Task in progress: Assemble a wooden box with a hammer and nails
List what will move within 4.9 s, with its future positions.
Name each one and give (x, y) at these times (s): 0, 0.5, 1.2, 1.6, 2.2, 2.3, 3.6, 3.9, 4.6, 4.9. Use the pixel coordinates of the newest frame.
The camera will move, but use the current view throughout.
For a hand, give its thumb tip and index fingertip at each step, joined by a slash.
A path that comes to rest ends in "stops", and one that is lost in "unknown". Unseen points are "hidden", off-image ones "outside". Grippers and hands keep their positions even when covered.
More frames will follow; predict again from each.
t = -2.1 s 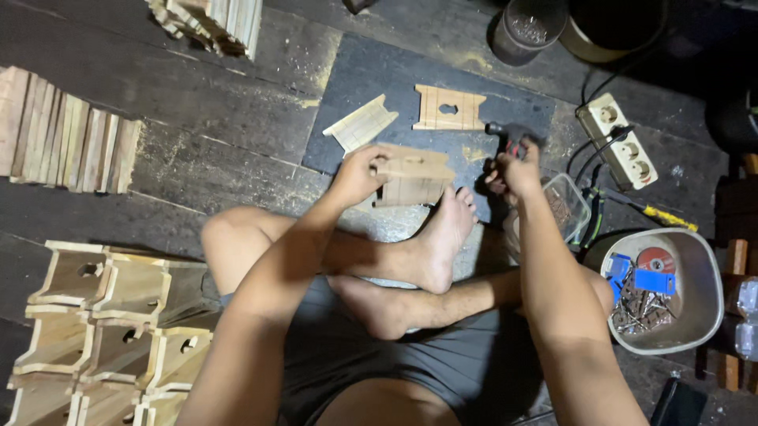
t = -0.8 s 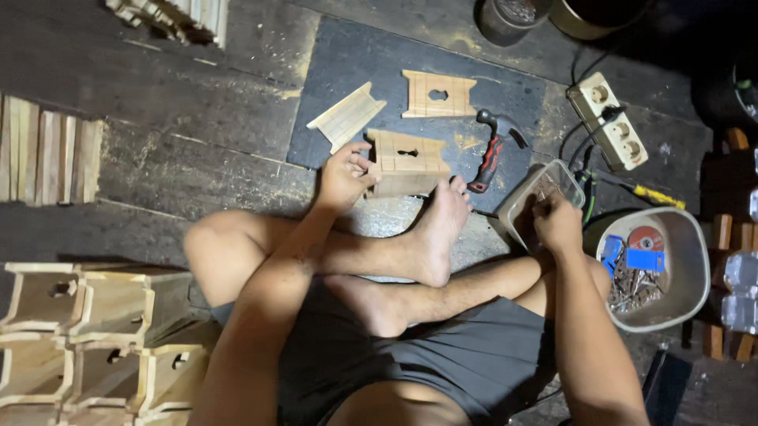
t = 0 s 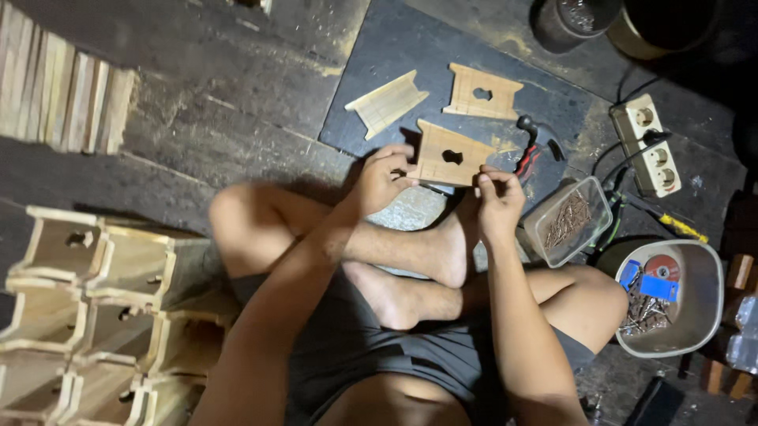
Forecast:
claw hammer with red and black handle: (529, 154) (529, 154) (529, 154) (529, 154) (534, 154) (535, 156) (469, 188) (470, 188) (493, 208) (483, 204)
partly built wooden box with keyhole cutout: (451, 156) (468, 149) (456, 156) (457, 156) (462, 157) (465, 156) stops
small nail: (481, 173) (462, 176) (438, 179) (434, 181) hidden hidden hidden hidden hidden hidden
left hand: (421, 179)/(416, 168) (431, 167)/(431, 160) (424, 182)/(422, 176) (425, 184)/(423, 174) (426, 170)/(423, 154) (427, 165)/(428, 158) (428, 164)/(427, 164) (427, 164)/(427, 165) (426, 168)/(425, 170) (428, 161)/(427, 161)
right hand: (483, 177)/(487, 176) (461, 179)/(465, 177) (441, 178)/(445, 178) (436, 183)/(441, 184) (522, 171)/(544, 160) (512, 178)/(537, 164) (457, 221)/(476, 199) (458, 217)/(477, 191) (462, 225)/(480, 205) (465, 225)/(489, 206)

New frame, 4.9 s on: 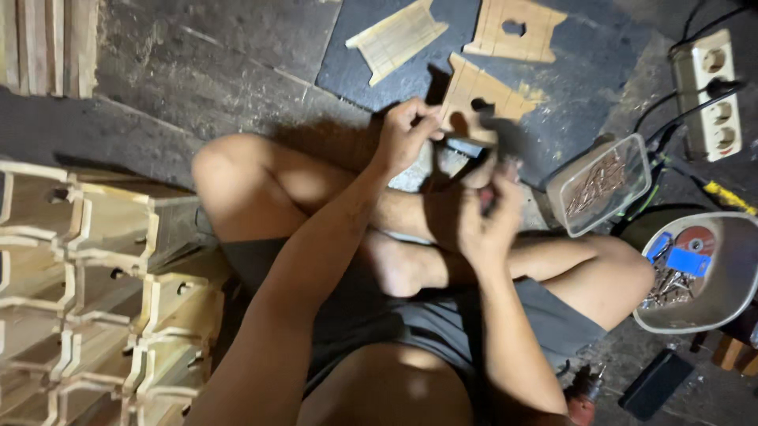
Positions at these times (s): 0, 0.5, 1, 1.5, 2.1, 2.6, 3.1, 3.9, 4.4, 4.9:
claw hammer with red and black handle: (497, 168) (473, 160) (478, 162) (594, 105) (567, 101) stops
small nail: hidden hidden hidden hidden hidden hidden (545, 155) (486, 130) (477, 132) hidden
left hand: (438, 114)/(436, 115) (434, 122)/(435, 121) (433, 123)/(432, 125) (440, 111)/(434, 86) (473, 103)/(455, 93) (474, 111)/(456, 93) (478, 111)/(459, 91) (476, 116)/(458, 95) (472, 112)/(456, 96) (475, 109)/(457, 97)
right hand: (475, 192)/(505, 171) (467, 191)/(477, 172) (467, 190)/(482, 168) (564, 119)/(607, 94) (575, 177)/(590, 169) (571, 196)/(571, 181) (542, 159)/(556, 139) (487, 137)/(505, 101) (477, 132)/(490, 125) (537, 115)/(567, 106)

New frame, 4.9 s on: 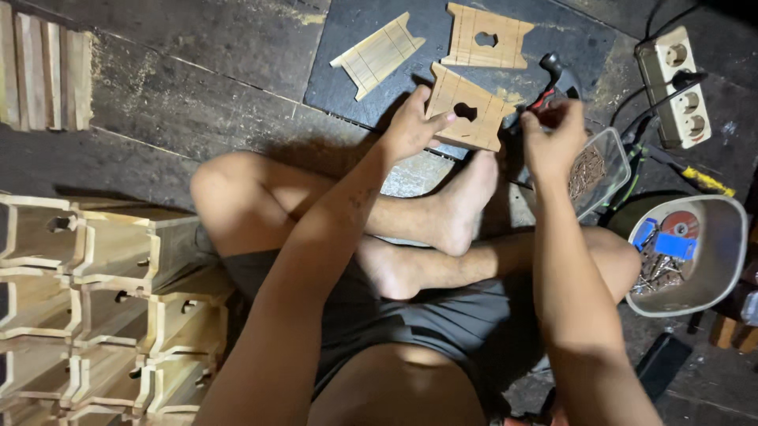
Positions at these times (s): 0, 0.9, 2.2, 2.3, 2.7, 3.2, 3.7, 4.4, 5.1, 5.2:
claw hammer with red and black handle: (546, 96) (532, 163) (486, 168) (527, 197) (488, 173) (508, 157) (595, 76) (581, 105) stops
partly built wooden box with keyhole cutout: (467, 111) (468, 102) (466, 109) (463, 107) (463, 114) (468, 101) (457, 114) (383, 73) (332, 44) (340, 41)
narrow pale wooden panel: (378, 54) (378, 54) (378, 54) (378, 54) (378, 54) (378, 54) (378, 54) (378, 54) (394, 46) (429, 57)
left hand: (460, 113)/(443, 102) (455, 115)/(445, 101) (455, 119)/(438, 100) (453, 119)/(438, 100) (448, 119)/(433, 104) (452, 121)/(435, 102) (447, 90)/(430, 85) (392, 133)/(351, 79) (334, 108)/(293, 49) (349, 107)/(307, 47)
right hand: (520, 115)/(548, 105) (502, 190)/(540, 162) (472, 197)/(497, 173) (490, 198)/(514, 193) (474, 203)/(500, 176) (487, 186)/(511, 153) (568, 82)/(601, 72) (423, 58)/(438, 37) (399, 68)/(403, 41) (438, 71)/(451, 37)

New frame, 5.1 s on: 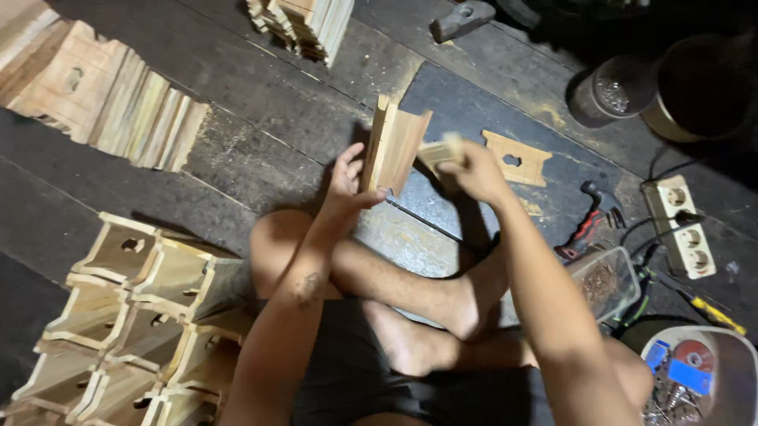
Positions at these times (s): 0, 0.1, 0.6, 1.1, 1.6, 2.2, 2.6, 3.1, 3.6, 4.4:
partly built wooden box with keyhole cutout: (394, 147) (401, 145) (475, 176) (498, 201) (499, 210) (499, 212) (498, 215) (498, 211) stops
narrow pale wooden panel: (442, 155) (470, 168) (493, 226) (514, 231) (501, 240) (493, 241) (489, 245) (488, 242) stops
left hand: (387, 194)/(362, 145) (398, 194)/(372, 145) (457, 212)/(449, 168) (473, 227)/(480, 191) (466, 230)/(486, 200) (460, 223)/(467, 208) (460, 223)/(469, 207) (458, 221)/(461, 210) (450, 216)/(459, 203) (444, 213)/(457, 208)
right hand: (441, 170)/(447, 150) (474, 179)/(487, 155) (506, 233)/(518, 211) (504, 230)/(517, 225) (507, 243)/(516, 239) (517, 248)/(535, 232) (520, 250)/(534, 241) (519, 249)/(529, 242) (517, 245)/(520, 237) (513, 248)/(523, 248)

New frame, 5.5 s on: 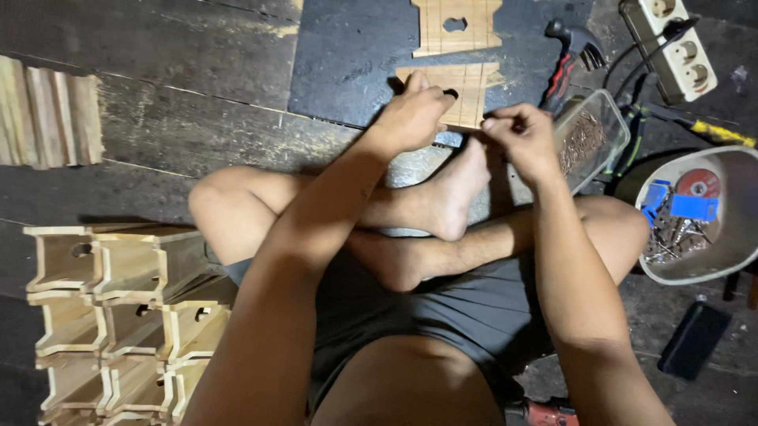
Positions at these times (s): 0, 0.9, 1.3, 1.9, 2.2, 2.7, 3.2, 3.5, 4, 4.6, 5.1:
small nail: hidden hidden hidden hidden (483, 153) (487, 153) (485, 118) (473, 111) (473, 112) (469, 125) hidden
left hand: (446, 129)/(444, 112) (446, 127)/(442, 114) (444, 123)/(444, 111) (435, 117)/(447, 106) (435, 117)/(446, 105) (432, 119)/(446, 106) (441, 125)/(447, 109) (442, 126)/(448, 109) (442, 127)/(451, 103) (438, 121)/(451, 106) (440, 123)/(454, 100)
right hand: (492, 123)/(501, 117) (563, 162)/(553, 160) (561, 158)/(556, 151) (524, 150)/(517, 125) (479, 155)/(489, 123) (491, 155)/(496, 125) (486, 120)/(493, 103) (484, 112)/(480, 96) (478, 113)/(482, 92) (479, 130)/(468, 112) (551, 69)/(568, 58)

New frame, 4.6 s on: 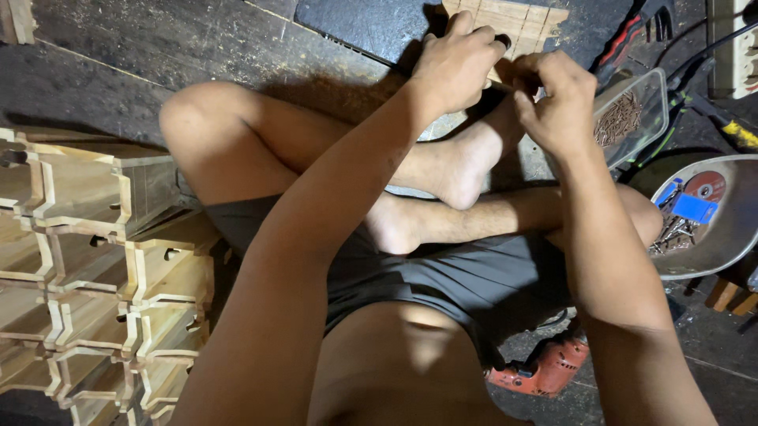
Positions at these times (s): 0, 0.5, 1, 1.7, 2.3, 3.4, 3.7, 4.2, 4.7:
claw hammer with red and black handle: (625, 38) (637, 14) (650, 28) (566, 138) (561, 143) (548, 124) (540, 132) (598, 24) (582, 36)
partly built wooden box with keyhole cutout: (505, 41) (504, 39) (505, 43) (506, 43) (504, 56) (504, 41) (493, 59) (494, 46) (492, 45)
left hand: (477, 72)/(495, 56) (479, 75)/(501, 49) (474, 75)/(495, 59) (479, 75)/(496, 55) (475, 73)/(495, 60) (489, 69)/(497, 64) (485, 79)/(503, 56) (436, 70)/(451, 21) (440, 64)/(442, 46)
right hand: (525, 93)/(521, 69) (611, 33)/(635, 24) (643, 18)/(655, 14) (539, 162)/(581, 117) (541, 161)/(568, 117) (525, 156)/(543, 129) (524, 144)/(547, 107) (592, 38)/(605, 21) (577, 146)/(576, 146)

